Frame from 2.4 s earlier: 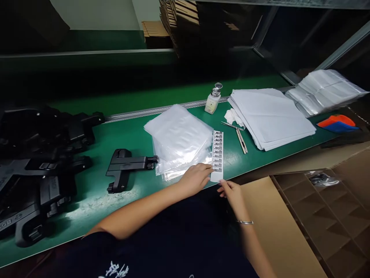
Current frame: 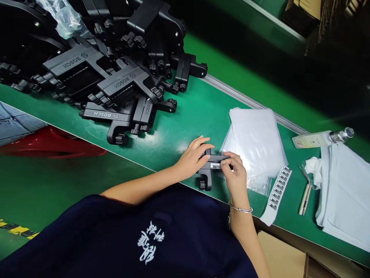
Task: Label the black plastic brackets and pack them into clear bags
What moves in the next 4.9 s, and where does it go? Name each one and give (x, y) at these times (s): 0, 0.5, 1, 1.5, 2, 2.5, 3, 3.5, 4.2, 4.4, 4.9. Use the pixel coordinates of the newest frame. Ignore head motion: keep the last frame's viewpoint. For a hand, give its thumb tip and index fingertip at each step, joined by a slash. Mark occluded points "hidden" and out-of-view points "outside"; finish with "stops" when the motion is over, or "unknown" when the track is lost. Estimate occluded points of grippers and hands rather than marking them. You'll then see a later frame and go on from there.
black plastic bracket: (208, 165) (209, 166) (210, 165) (213, 165) (218, 175) (276, 211) (299, 212) (286, 206) (259, 193) (219, 188) (235, 195)
small printed label: (215, 165) (214, 166) (216, 167) (215, 166) (222, 179) hidden hidden hidden hidden (220, 186) (238, 197)
clear plastic bag: hidden hidden hidden hidden hidden (246, 154) (233, 142) (229, 143) (229, 138) (228, 143) (222, 140)
left hand: (208, 155)/(214, 149) (208, 155)/(214, 149) (205, 176)/(213, 171) (210, 179)/(217, 170) (197, 135)/(200, 135) (261, 159)/(255, 159) (219, 171)/(229, 162) (210, 159)/(208, 153) (215, 146)/(211, 149) (216, 151)/(215, 153) (211, 153)/(211, 154)
right hand: (223, 162)/(221, 168) (222, 161)/(221, 168) (226, 169)/(227, 154) (224, 171)/(224, 156) (226, 180)/(230, 168) (266, 215)/(284, 214) (290, 217)/(274, 201) (279, 208)/(265, 197) (254, 206)/(255, 193) (226, 200)/(228, 188) (239, 208)/(242, 194)

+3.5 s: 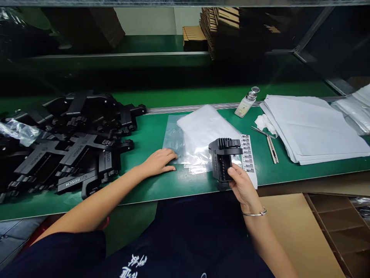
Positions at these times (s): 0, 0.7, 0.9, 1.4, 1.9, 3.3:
black plastic bracket: (223, 161) (211, 164) (180, 179) (199, 177) (194, 168) (213, 170)
small printed label: hidden hidden (187, 178) (206, 178) (199, 167) hidden
clear plastic bag: (185, 143) (181, 140) (182, 143) (177, 144) (175, 146) (219, 171)
left hand: (177, 163)/(175, 160) (174, 152)/(174, 155) (176, 155)/(178, 156) (174, 158)/(177, 159) (176, 160)/(178, 163) (207, 176)/(225, 170)
right hand: (226, 165)/(222, 165) (216, 177)/(217, 167) (195, 186)/(194, 176) (209, 186)/(208, 174) (199, 175)/(202, 167) (197, 171)/(191, 164)

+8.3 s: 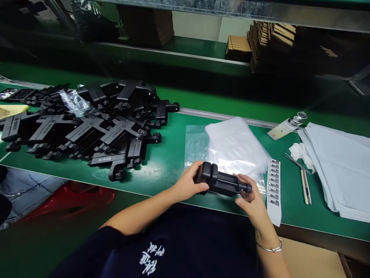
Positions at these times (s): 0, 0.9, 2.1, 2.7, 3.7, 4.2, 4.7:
black plastic bracket: (220, 181) (216, 180) (207, 182) (210, 180) (211, 181) (201, 179) (198, 172)
left hand: (210, 186)/(208, 166) (204, 191)/(205, 161) (197, 177)/(198, 161) (197, 177)/(196, 159) (196, 172)/(194, 159) (189, 174)/(187, 158) (183, 167)/(183, 154)
right hand: (235, 195)/(239, 179) (228, 191)/(237, 176) (239, 185)/(233, 182) (234, 189)/(231, 182) (233, 188)/(230, 179) (227, 182)/(223, 178) (226, 184)/(221, 168)

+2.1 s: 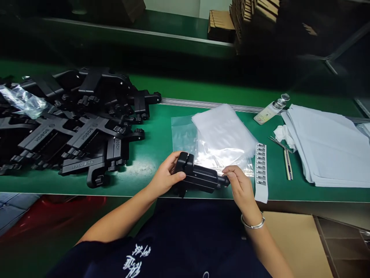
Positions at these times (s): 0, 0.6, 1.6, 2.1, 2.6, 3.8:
black plastic bracket: (197, 175) (198, 173) (198, 174) (187, 174) (184, 168) (195, 168)
left hand: (186, 172)/(186, 154) (186, 172)/(184, 153) (184, 167)/(182, 154) (176, 170)/(174, 154) (169, 163)/(169, 149) (179, 157)/(180, 148)
right hand: (229, 173)/(223, 171) (225, 178)/(222, 171) (223, 177)/(220, 169) (217, 172)/(214, 168) (216, 174)/(211, 159) (228, 167)/(222, 160)

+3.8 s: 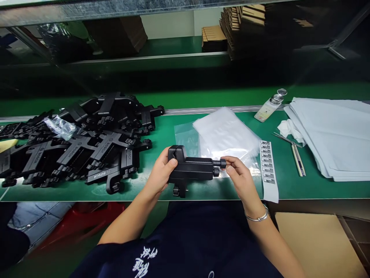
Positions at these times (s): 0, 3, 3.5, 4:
black plastic bracket: (193, 168) hidden outside outside
black plastic bracket: hidden (21, 159) (21, 152) (97, 156)

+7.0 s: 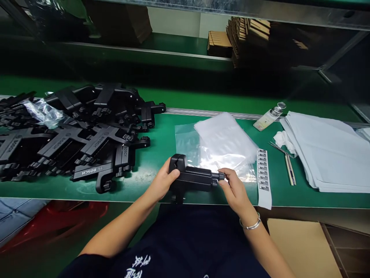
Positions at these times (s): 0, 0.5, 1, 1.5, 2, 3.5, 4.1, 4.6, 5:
black plastic bracket: (192, 176) (196, 171) (200, 168) (191, 160) (212, 175) (188, 172) (167, 160) stops
white strip of labels: (264, 177) (264, 177) (264, 177) (264, 177) (264, 177) (264, 177) (266, 187) (260, 187) (262, 186)
small printed label: hidden hidden hidden hidden hidden hidden (264, 197) (259, 199) (279, 200)
left hand: (180, 171)/(182, 161) (176, 161)/(184, 158) (174, 156)/(184, 154) (169, 146)/(182, 151) (201, 169)/(202, 148) unknown
right hand: (221, 180)/(217, 172) (215, 172)/(212, 172) (218, 168)/(215, 169) (202, 179)/(204, 167) (218, 167)/(212, 167) (205, 186)/(209, 167) (269, 207)/(263, 210) (269, 208)/(265, 202) (283, 207)/(275, 200)

